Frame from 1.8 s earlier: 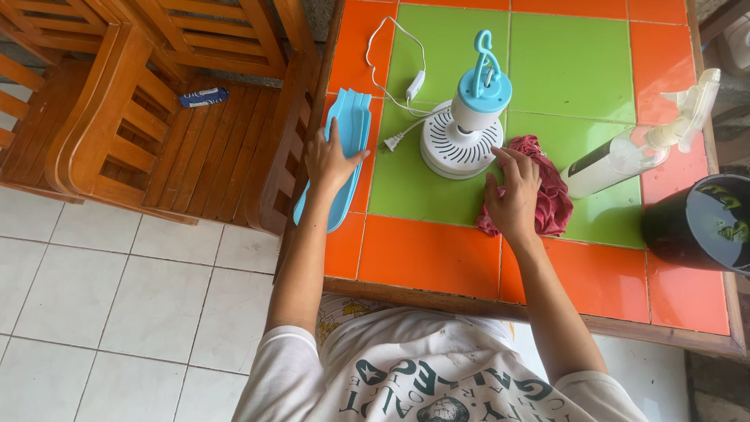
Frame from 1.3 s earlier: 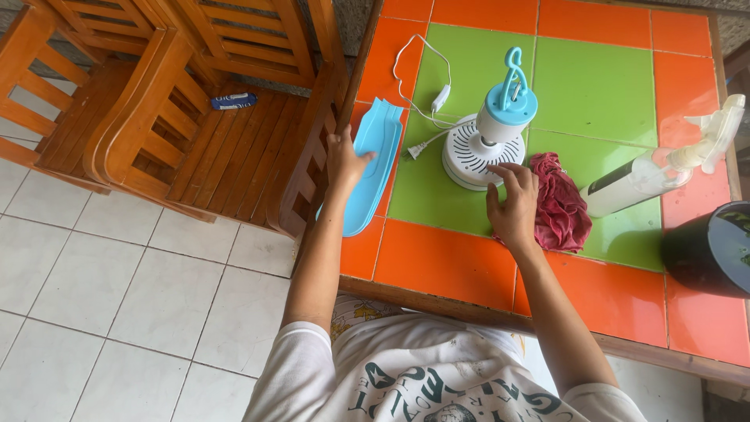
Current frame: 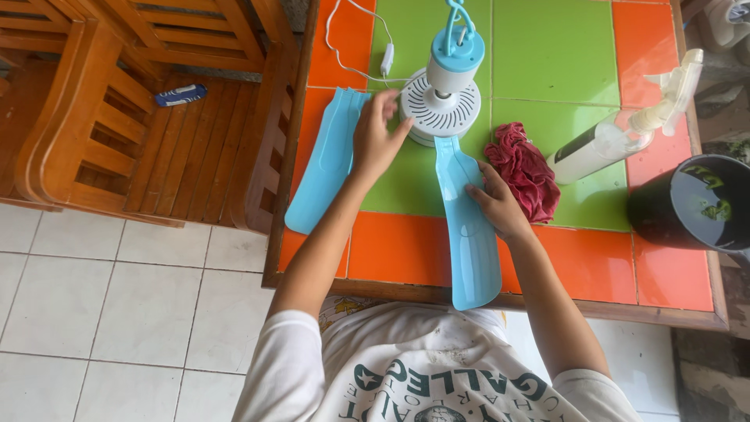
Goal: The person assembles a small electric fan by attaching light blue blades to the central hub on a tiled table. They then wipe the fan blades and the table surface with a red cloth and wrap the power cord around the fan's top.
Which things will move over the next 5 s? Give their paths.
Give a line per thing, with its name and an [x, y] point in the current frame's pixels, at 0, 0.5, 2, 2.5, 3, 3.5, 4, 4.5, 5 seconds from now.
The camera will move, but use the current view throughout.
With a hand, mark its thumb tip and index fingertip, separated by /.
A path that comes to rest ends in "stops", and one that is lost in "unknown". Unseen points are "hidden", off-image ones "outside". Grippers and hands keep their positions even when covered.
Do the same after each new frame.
white and blue fan motor hub: [445, 89] [451, 76] [454, 81] [459, 82] [457, 87] [463, 82] [459, 88] [462, 89] [451, 94]
light blue fan blade: [469, 223] [472, 212] [473, 204] [473, 204] [465, 207] [452, 206] [403, 205] stops
red cloth: [524, 172] [524, 172] [524, 172] [524, 172] [524, 172] [524, 172] [509, 171] [509, 173] [488, 200]
left hand: [412, 122]/[395, 94] [458, 101]/[443, 58] [458, 93]/[448, 71] [458, 96]/[449, 74] [465, 101]/[449, 66] [458, 99]/[444, 61] [450, 103]/[446, 79] [451, 103]/[449, 77] [410, 101]/[408, 81]
right hand: [466, 186]/[466, 164] [467, 180]/[468, 160] [466, 168]/[464, 155] [466, 166]/[463, 154] [457, 162]/[451, 151] [451, 160]/[447, 148] [496, 154]/[505, 128] [495, 164]/[492, 137] [472, 187]/[462, 181]

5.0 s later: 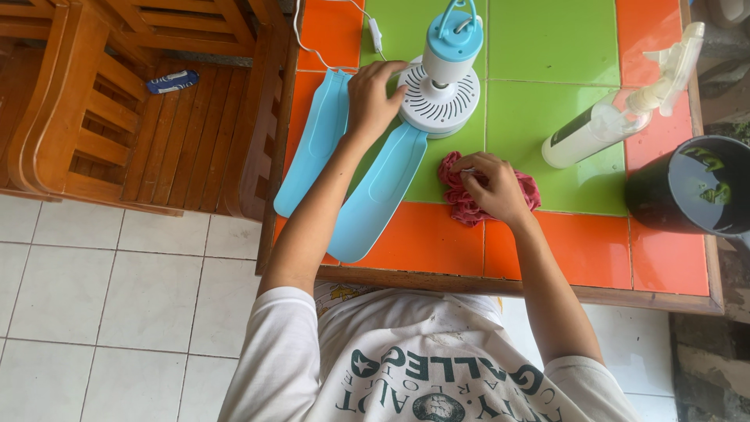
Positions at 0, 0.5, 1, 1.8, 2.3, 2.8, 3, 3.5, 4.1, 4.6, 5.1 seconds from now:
light blue fan blade: [314, 143] [330, 145] [318, 143] [365, 168] [402, 174] [440, 189] [460, 195] [507, 195] [500, 214] [493, 211] [488, 208]
red cloth: [486, 189] [495, 192] [494, 190] [500, 194] [509, 193] [536, 178] stops
left hand: [406, 88]/[403, 66] [356, 128]/[317, 94] [351, 123]/[316, 92] [391, 122]/[345, 82] [426, 140]/[388, 100] [456, 162]/[418, 118] [465, 172]/[440, 127] [437, 90]/[413, 58] [456, 78]/[452, 61] [454, 84]/[450, 61] [463, 89]/[454, 57]
right hand: [468, 176]/[457, 170] [475, 157]/[465, 153] [472, 159]/[461, 155] [456, 167]/[450, 157] [495, 168]/[483, 160] [477, 164]/[479, 142] [470, 172]/[475, 141] [519, 173]/[534, 135] [502, 187]/[507, 150] [494, 186]/[498, 149] [489, 185]/[492, 149]

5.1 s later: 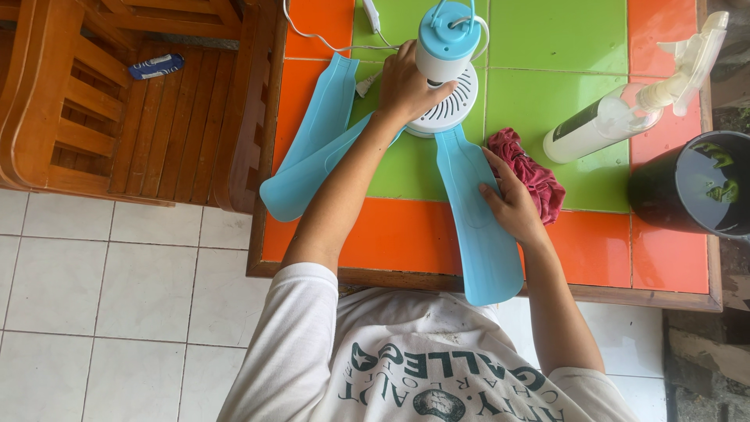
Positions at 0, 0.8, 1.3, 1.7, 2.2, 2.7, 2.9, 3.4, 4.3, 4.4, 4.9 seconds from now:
white and blue fan motor hub: [443, 77] [440, 80] [441, 81] [440, 80] [440, 83] [441, 95] stops
light blue fan blade: [479, 216] [469, 211] [465, 207] [463, 203] [464, 217] [461, 237] [451, 242] [448, 246] [448, 248] [448, 246] [455, 254]
light blue fan blade: [323, 115] [323, 115] [323, 115] [323, 115] [323, 115] [323, 115] [334, 117] [331, 119] [333, 120] [334, 118] [269, 79]
left hand: [453, 86]/[444, 52] [448, 85]/[442, 60] [446, 86]/[441, 65] [447, 86]/[440, 64] [450, 90]/[443, 60] [353, 103]/[321, 58] [354, 112]/[312, 76] [331, 105]/[318, 90] [333, 116]/[323, 114] [330, 113]/[321, 112] [249, 57]/[244, 62]
right hand: [480, 188]/[484, 151] [472, 186]/[476, 149] [469, 182]/[472, 146] [469, 180]/[471, 144] [467, 182]/[471, 146] [465, 186]/[472, 150] [462, 189]/[470, 154] [463, 189]/[469, 158] [465, 191]/[472, 161] [465, 192]/[471, 161] [470, 198]/[475, 168]

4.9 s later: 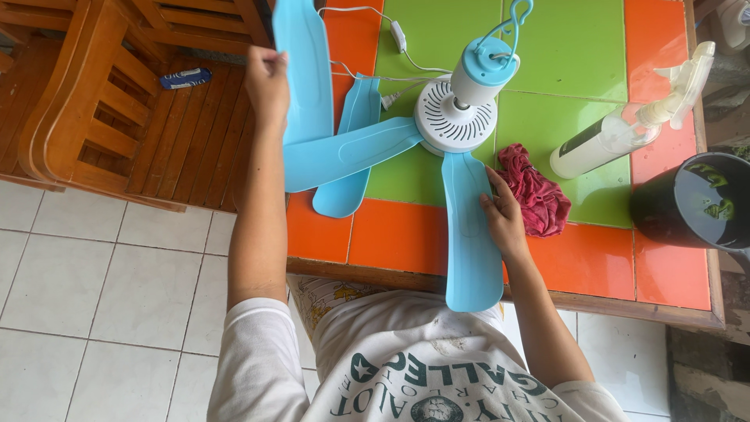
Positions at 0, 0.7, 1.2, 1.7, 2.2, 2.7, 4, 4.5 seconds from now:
light blue fan blade: [472, 230] [403, 221] [347, 160] stops
light blue fan blade: [304, 73] [340, 94] [411, 128] [457, 185] [495, 213] [501, 229] [494, 222] [491, 223]
left hand: [284, 54]/[278, 59] [303, 65]/[304, 57] [387, 107]/[388, 108] [418, 123]/[402, 103] [473, 108]/[445, 63] [474, 103]/[462, 69] [471, 99]/[467, 71] [469, 103]/[465, 77]
right hand: [482, 197]/[487, 169] [437, 197]/[456, 160] [454, 158]/[446, 132] [462, 175]/[467, 139] [501, 200]/[512, 160] [504, 211]/[513, 174] [494, 202]/[500, 166] [490, 200]/[496, 165]

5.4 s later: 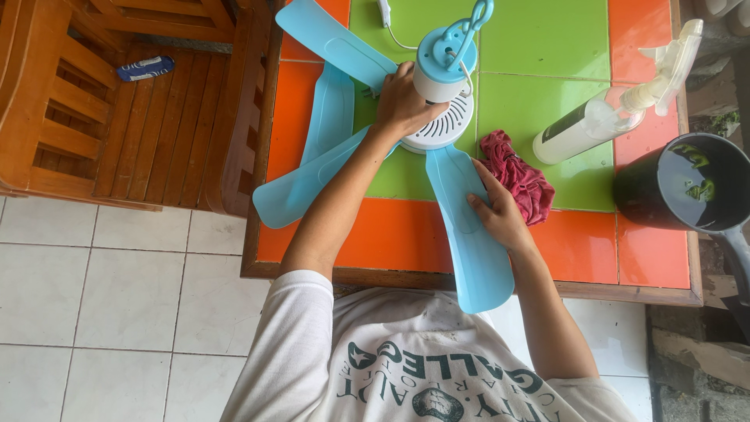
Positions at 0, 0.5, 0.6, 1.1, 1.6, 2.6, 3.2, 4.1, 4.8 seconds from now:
light blue fan blade: [470, 229] [469, 233] [468, 236] [461, 242] [465, 241] [459, 241] [457, 243] [457, 241] [420, 260]
light blue fan blade: [328, 120] [328, 120] [328, 120] [328, 120] [328, 120] [330, 122] [321, 126] [254, 53] [377, 144]
left hand: [445, 100]/[439, 84] [442, 100]/[438, 82] [443, 100]/[439, 81] [451, 102]/[430, 71] [450, 98]/[431, 77] [324, 104]/[307, 79] [305, 91]/[301, 91] outside [353, 86]/[343, 92]
right hand: [468, 197]/[474, 161] [465, 196]/[469, 160] [464, 197]/[468, 160] [450, 180]/[445, 169] [452, 180]/[448, 171] [450, 179]/[445, 167] [452, 180]/[447, 168] [452, 179]/[449, 166] [419, 163]/[421, 143]

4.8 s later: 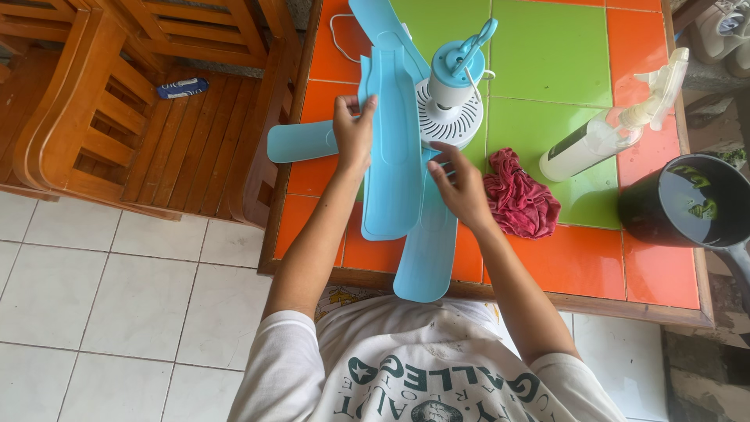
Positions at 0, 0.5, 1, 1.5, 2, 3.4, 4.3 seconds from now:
light blue fan blade: [429, 240] [424, 262] stops
light blue fan blade: [393, 147] [430, 165] [430, 171] [447, 192] [524, 223] [487, 235] [474, 227]
light blue fan blade: [369, 158] [347, 206] [352, 215] [355, 218] [369, 198] stops
left hand: [373, 96]/[364, 102] [366, 150]/[364, 142] [371, 165]/[372, 150] [386, 150]/[387, 139] [461, 116]/[433, 91] [455, 111]/[448, 81] [451, 110]/[443, 76]
right hand: [431, 164]/[433, 147] [451, 164]/[444, 153] [451, 169]/[446, 157] [461, 180]/[455, 166] [545, 217]/[538, 201] [496, 221]/[494, 204] [483, 215]/[481, 198]

